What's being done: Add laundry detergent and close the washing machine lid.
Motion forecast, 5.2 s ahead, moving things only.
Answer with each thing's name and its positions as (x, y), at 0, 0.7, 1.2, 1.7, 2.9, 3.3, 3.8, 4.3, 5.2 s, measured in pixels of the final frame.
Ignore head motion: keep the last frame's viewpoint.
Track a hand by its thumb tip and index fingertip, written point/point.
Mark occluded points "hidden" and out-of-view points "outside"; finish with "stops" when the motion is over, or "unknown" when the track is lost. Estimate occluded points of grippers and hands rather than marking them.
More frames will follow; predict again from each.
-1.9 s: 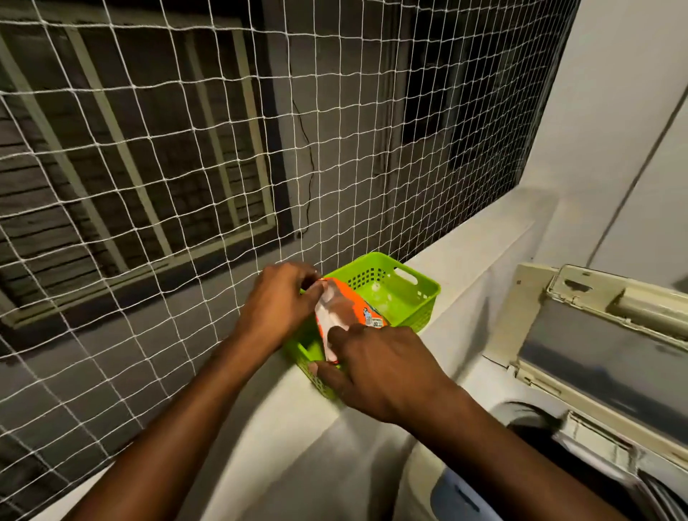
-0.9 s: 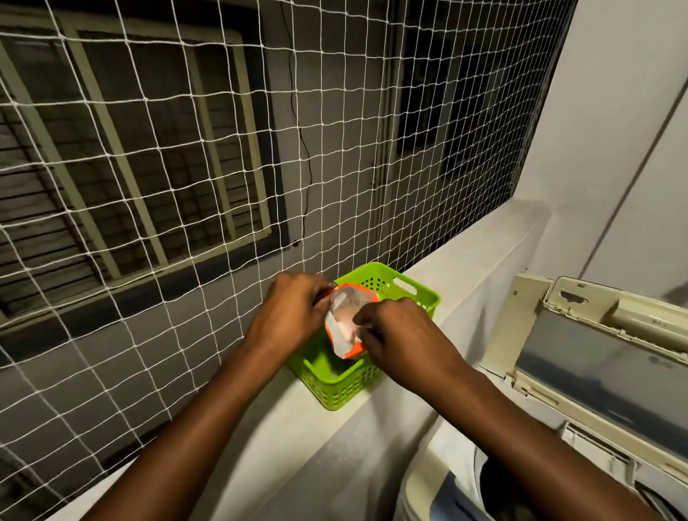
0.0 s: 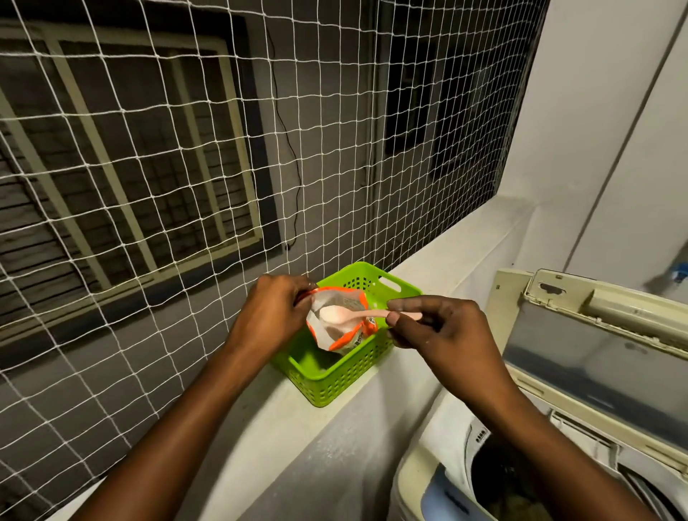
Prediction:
orange detergent packet: (341, 319) (312, 324) (312, 324) (312, 324) (312, 324) (312, 324) (312, 324) (310, 343) (303, 326)
pink plastic spoon: (368, 314) (527, 323) (679, 420) (663, 453) (649, 432) (616, 332) (404, 307) (330, 339) hidden
left hand: (310, 296)/(318, 288) (417, 292)/(414, 288) (565, 395)/(566, 401) (604, 466)/(601, 467) (579, 423)/(574, 429) (502, 341)/(507, 349) (316, 301)/(316, 291) (303, 326)/(318, 309) (587, 391)/(579, 385)
right hand: (392, 316)/(391, 306) (592, 337)/(580, 318) outside outside (686, 461)/(680, 441) (681, 345)/(666, 329) (430, 294)/(423, 292) (333, 336)/(310, 315) (646, 415)/(637, 394)

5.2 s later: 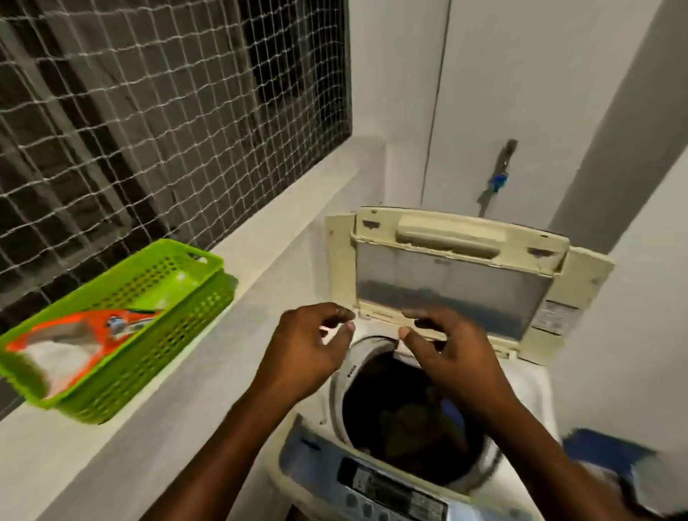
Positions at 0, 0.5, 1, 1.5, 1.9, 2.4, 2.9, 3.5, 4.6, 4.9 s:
white detergent drawer: (406, 349) (406, 349) (406, 349) (406, 349) (423, 346) (423, 340) (424, 337) (423, 335) (428, 332) (428, 332)
folding washing machine lid: (454, 277) (454, 277) (454, 277) (454, 277) (454, 277) (454, 277) (454, 277) (454, 277) (439, 273) (439, 282)
left hand: (351, 323)/(354, 316) (411, 355)/(411, 345) (405, 354)/(404, 345) (397, 358)/(390, 345) (401, 362)/(399, 347) (409, 358)/(408, 339) (413, 359)/(421, 339) (404, 347)/(393, 325) (433, 226)/(428, 210) (427, 250)/(423, 230)
right hand: (403, 328)/(403, 310) (469, 370)/(471, 354) (457, 375)/(465, 364) (436, 371)/(450, 364) (429, 366)/(440, 359) (427, 353)/(440, 346) (426, 350)/(429, 346) (439, 358)/(441, 345) (470, 238)/(484, 217) (466, 261)/(484, 237)

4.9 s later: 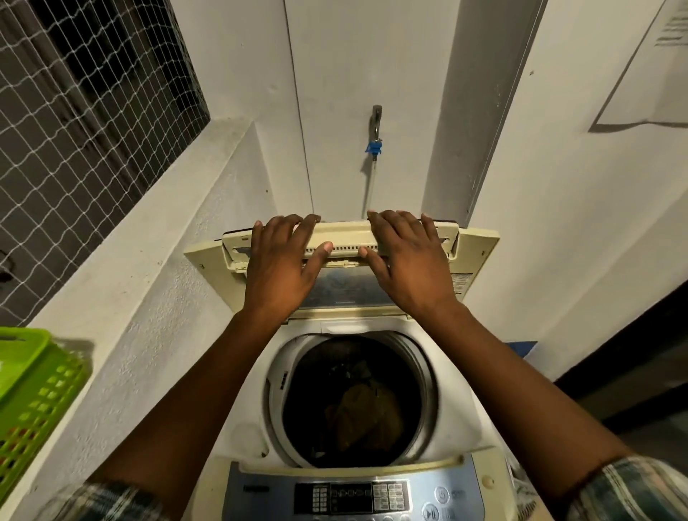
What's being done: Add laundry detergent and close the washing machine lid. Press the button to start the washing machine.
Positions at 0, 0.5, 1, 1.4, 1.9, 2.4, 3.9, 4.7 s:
folding washing machine lid: (346, 269) (348, 328) (350, 376) (350, 379) stops
left hand: (324, 243)/(315, 221) (334, 366)/(325, 335) (353, 482)/(335, 460) (348, 465)/(342, 462) (340, 471)/(339, 453) outside outside outside
right hand: (366, 246)/(377, 216) (377, 372)/(379, 339) (380, 471)/(381, 458) (371, 469)/(378, 462) (399, 484)/(383, 453) outside/(443, 502) outside outside

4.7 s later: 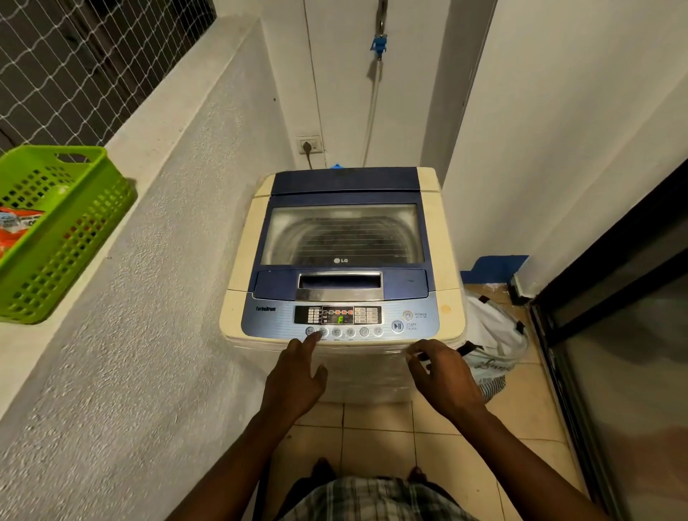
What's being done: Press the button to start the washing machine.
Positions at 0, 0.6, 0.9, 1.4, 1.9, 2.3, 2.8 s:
right hand: (410, 356)/(408, 352) (405, 356)/(404, 344) (407, 356)/(405, 343) (406, 357)/(404, 344) (403, 358)/(403, 333) (406, 359)/(401, 318) (404, 358)/(400, 317)

